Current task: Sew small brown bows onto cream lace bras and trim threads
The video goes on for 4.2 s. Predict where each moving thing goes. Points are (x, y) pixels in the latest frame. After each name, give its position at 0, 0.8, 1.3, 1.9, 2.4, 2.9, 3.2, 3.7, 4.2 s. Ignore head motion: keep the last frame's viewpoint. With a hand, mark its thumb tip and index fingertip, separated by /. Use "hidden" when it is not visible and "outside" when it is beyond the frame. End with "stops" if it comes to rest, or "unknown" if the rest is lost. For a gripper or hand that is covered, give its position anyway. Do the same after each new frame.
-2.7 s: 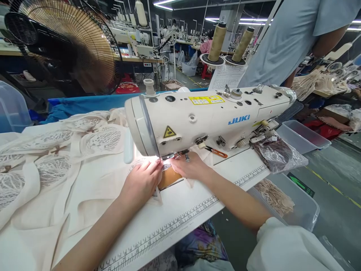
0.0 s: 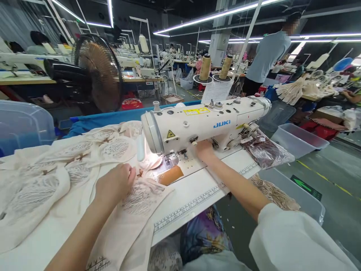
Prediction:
orange-handled thread snips: hidden hidden (134, 182) (122, 183) outside hidden hidden outside outside
cream lace bra with brown bow: (135, 192) (126, 197) (120, 200) (106, 204) outside outside outside outside outside

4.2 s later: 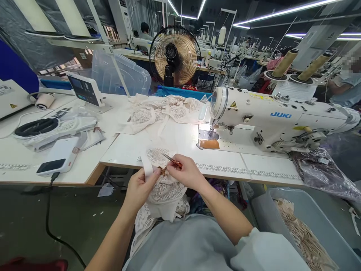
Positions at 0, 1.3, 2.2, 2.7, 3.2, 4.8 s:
orange-handled thread snips: (173, 161) (173, 159) (173, 158) hidden hidden (173, 126)
cream lace bra with brown bow: (164, 183) (163, 181) (162, 181) (164, 200) (161, 223) hidden
left hand: (161, 169)/(162, 169) (160, 169)/(163, 164) (160, 169)/(163, 167) (164, 214)/(160, 224) unknown
right hand: (167, 168)/(169, 169) (164, 165)/(166, 166) (164, 162)/(168, 166) (174, 182)/(160, 176) (185, 205)/(192, 205) (169, 130)/(174, 132)

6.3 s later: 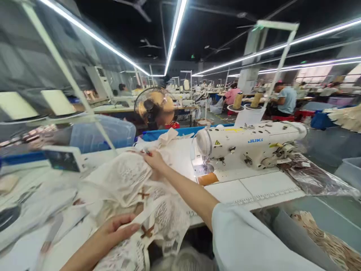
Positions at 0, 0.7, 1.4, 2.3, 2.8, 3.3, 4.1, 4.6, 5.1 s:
cream lace bra with brown bow: (133, 184) (139, 216) (139, 216) (139, 216) (139, 216) (139, 216) (146, 222) outside outside
pile of cream lace bras: (155, 154) (154, 188) stops
right hand: (141, 155)/(144, 160) (162, 252)/(174, 255) (160, 264)/(175, 262) outside/(186, 268) outside/(198, 268) outside (170, 240)/(169, 218) (158, 267)/(167, 262) (161, 248)/(167, 250)

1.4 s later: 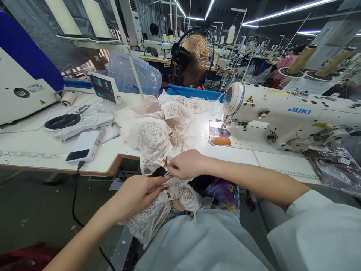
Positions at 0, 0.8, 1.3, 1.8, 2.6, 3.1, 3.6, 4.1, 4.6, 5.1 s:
orange-handled thread snips: hidden hidden hidden hidden (185, 157) hidden hidden hidden (183, 176) (184, 181)
cream lace bra with brown bow: (162, 202) (168, 210) (182, 210) (175, 249) (187, 197) (187, 197) (187, 197) hidden hidden hidden
cream lace bra with brown bow: (155, 147) (155, 147) (155, 147) (155, 147) (161, 153) (153, 189) (147, 198) (145, 212) (168, 210) (170, 211)
left hand: (162, 186)/(165, 187) (170, 192)/(167, 200) (176, 211)/(174, 211) (154, 252)/(152, 253) (170, 150)/(171, 147) (167, 164)/(160, 168) (161, 174)/(152, 185) (147, 183)/(143, 192) (165, 212)/(166, 212) (169, 210)/(163, 216)
right hand: (169, 170)/(180, 172) (185, 190)/(186, 181) (191, 190)/(194, 186) (214, 233)/(215, 222) (179, 162)/(180, 151) (168, 168)/(174, 171) (171, 165)/(175, 169) (170, 196)/(175, 189) (178, 192)/(179, 187) (175, 192)/(177, 188)

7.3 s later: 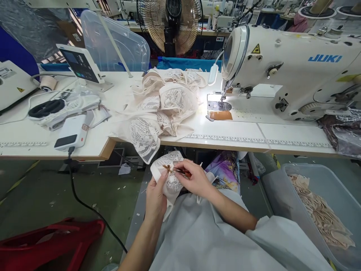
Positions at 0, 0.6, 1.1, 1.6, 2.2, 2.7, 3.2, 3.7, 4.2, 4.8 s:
orange-handled thread snips: (182, 172) (183, 190) (189, 202) (179, 178) (173, 182) (173, 180) (174, 182) (173, 184) (174, 183) (178, 180)
cream lace bra with brown bow: (169, 177) (170, 178) (169, 186) (168, 186) (168, 185) (169, 184) stops
left hand: (169, 169)/(167, 166) (171, 174)/(169, 171) (153, 183)/(159, 180) (160, 187)/(162, 186) (162, 187)/(163, 187) (162, 186)/(163, 186) (163, 186)/(164, 188) (165, 188)/(163, 191) stops
right hand: (176, 174)/(173, 170) (181, 186)/(169, 179) (184, 203)/(187, 199) (176, 183)/(174, 177) (172, 184)/(173, 183) (171, 182)/(170, 184) (170, 184)/(171, 180) (169, 186)/(172, 186) (169, 186)/(174, 186) (172, 183)/(174, 179)

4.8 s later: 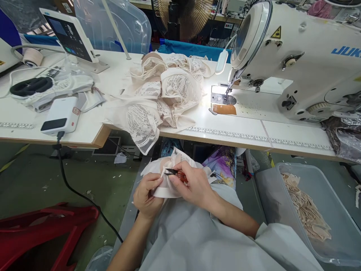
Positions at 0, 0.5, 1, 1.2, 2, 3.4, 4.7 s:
orange-handled thread snips: (176, 173) (174, 176) (175, 175) (175, 175) (180, 172) (185, 151) (174, 173)
cream lace bra with brown bow: (168, 175) (168, 175) (168, 175) (169, 175) (169, 175) (168, 182) (166, 185)
right hand: (170, 176)/(172, 172) (169, 176)/(173, 176) (173, 176)/(177, 179) (171, 177)/(176, 179) (173, 173)/(174, 173) (187, 154)/(183, 147) (175, 176)/(174, 173)

